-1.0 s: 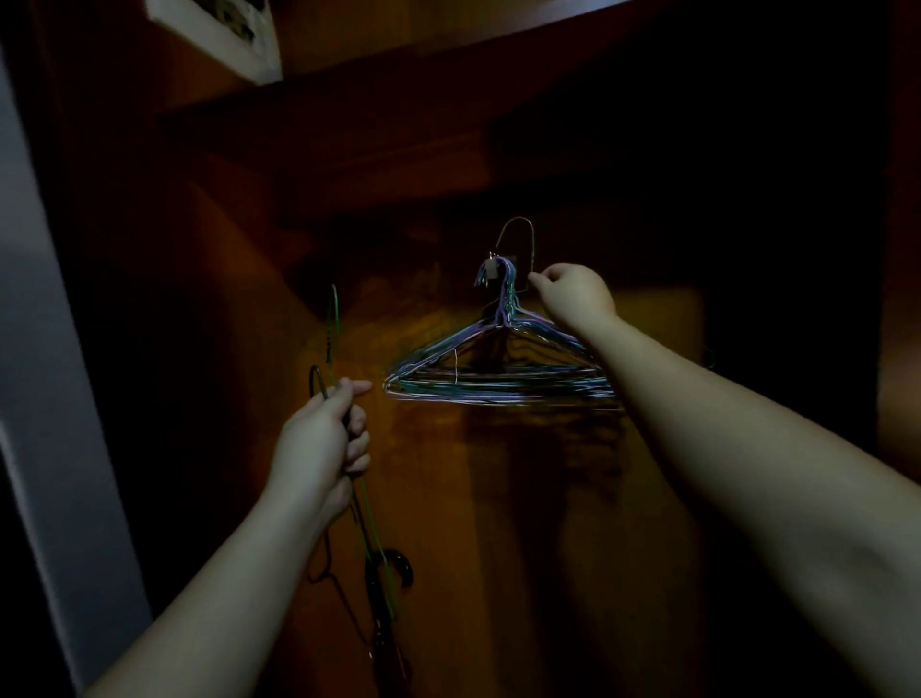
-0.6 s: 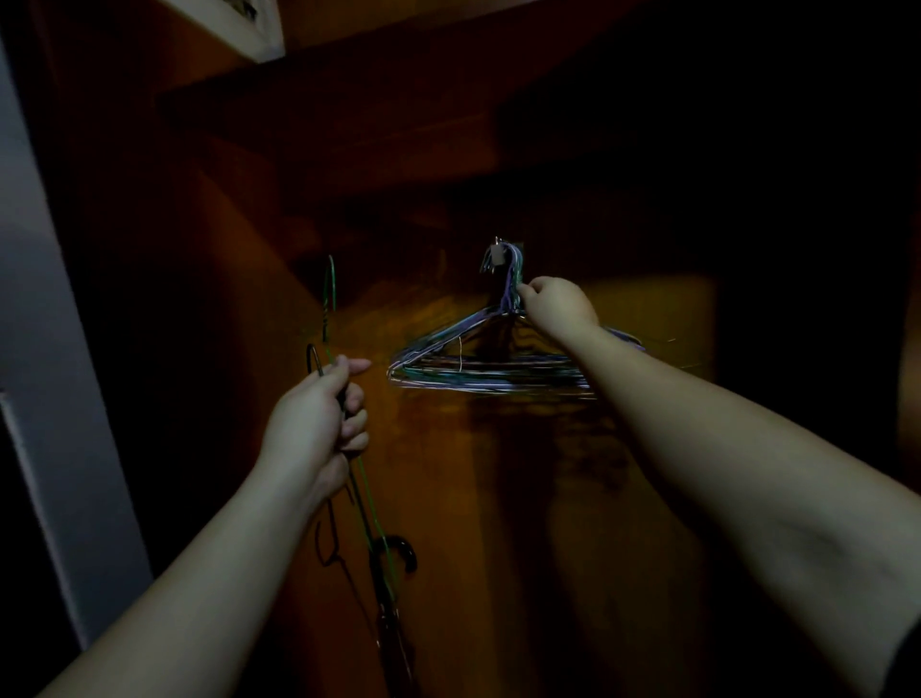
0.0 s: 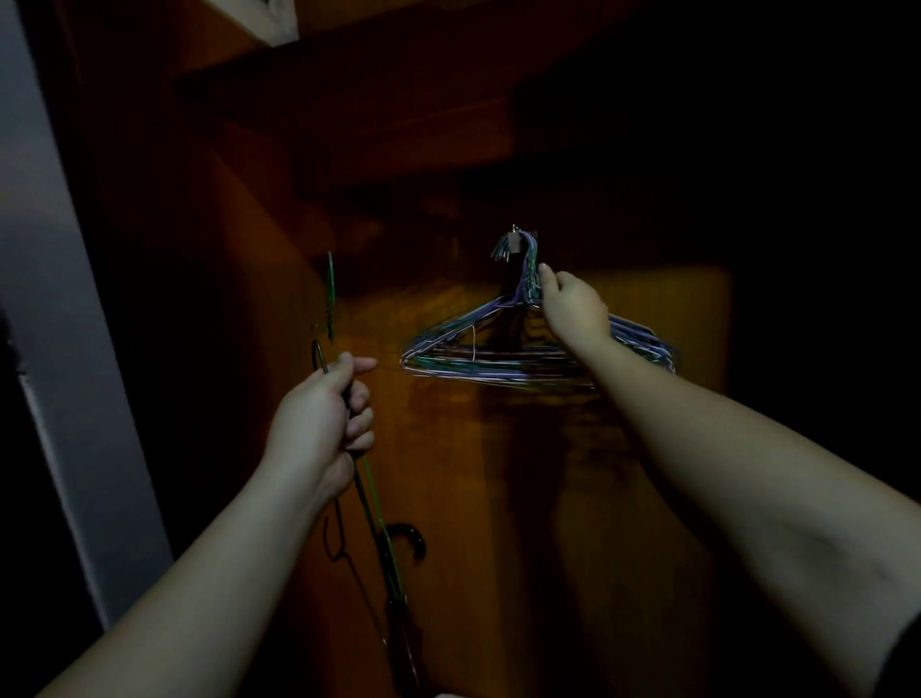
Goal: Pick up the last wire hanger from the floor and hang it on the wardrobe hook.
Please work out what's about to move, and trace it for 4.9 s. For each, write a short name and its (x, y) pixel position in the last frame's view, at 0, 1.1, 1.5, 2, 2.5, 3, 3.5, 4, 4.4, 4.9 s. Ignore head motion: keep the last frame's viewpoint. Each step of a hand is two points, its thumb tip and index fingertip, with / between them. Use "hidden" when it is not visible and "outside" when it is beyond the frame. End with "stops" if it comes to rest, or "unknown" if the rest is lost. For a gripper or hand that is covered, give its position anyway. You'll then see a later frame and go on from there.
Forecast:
green wire hanger: (353, 439) (342, 441) (335, 484) (383, 501) (364, 494) (453, 458) (561, 357) (540, 333) (532, 350) (528, 347)
black wire hanger: (363, 533) (353, 535) (337, 591) (341, 621) (307, 619) (380, 579) (383, 534) (409, 510) (389, 526) (406, 523)
left hand: (348, 354)/(374, 363) (343, 359)/(370, 370) (344, 402)/(370, 414) (348, 441)/(376, 452) (347, 431)/(374, 446) (417, 422)/(440, 441) (403, 388)/(423, 403) (397, 361)/(417, 368) (392, 383)/(410, 390) (393, 379)/(401, 382)
right hand: (542, 266)/(543, 294) (525, 275)/(542, 285) (459, 386)/(467, 417) (436, 475)/(442, 484) (415, 381)/(429, 352) (430, 368)/(460, 386) (558, 268)/(574, 297) (534, 257)/(556, 270) (529, 283)/(546, 303) (526, 279)/(546, 290)

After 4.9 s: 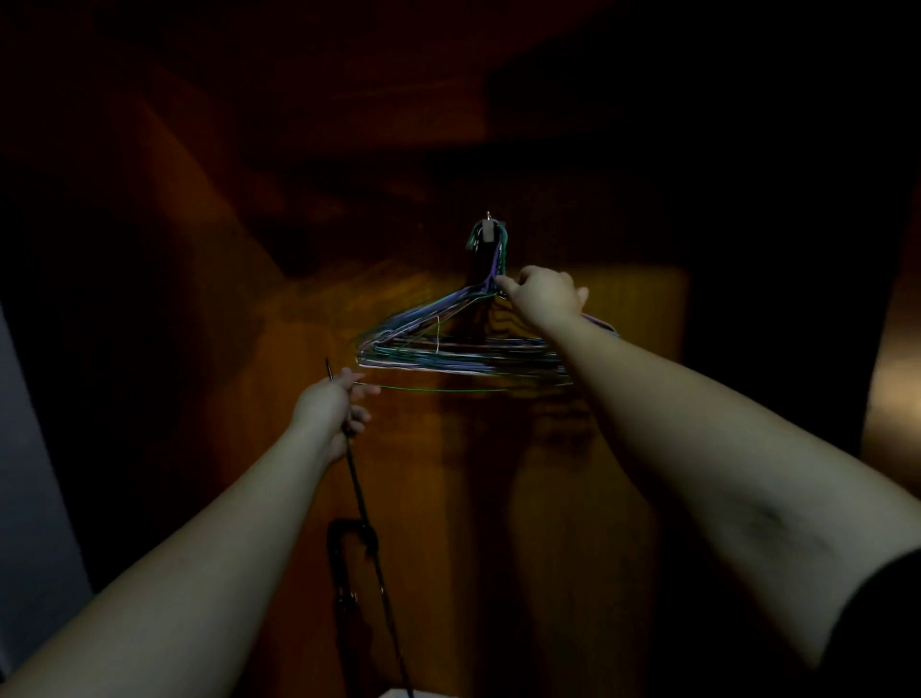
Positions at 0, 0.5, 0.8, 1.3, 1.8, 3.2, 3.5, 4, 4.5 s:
black wire hanger: (366, 525) (325, 554) (286, 624) (368, 666) (510, 553) (504, 348) (501, 340) hidden hidden
left hand: (354, 371)/(362, 375) (310, 376)/(333, 408) (300, 430)/(296, 467) (285, 531)/(238, 599) (308, 517)/(333, 554) (353, 370)/(359, 384) (360, 360)/(354, 374) (414, 343)/(386, 306) (419, 351)/(396, 327)
right hand: (498, 271)/(516, 284) (502, 281)/(531, 269) (425, 483)/(431, 498) (416, 605)/(397, 629) (517, 478)/(509, 501) (490, 275)/(499, 288) (491, 274)/(501, 281) (532, 345)/(544, 298) (549, 339)/(550, 306)

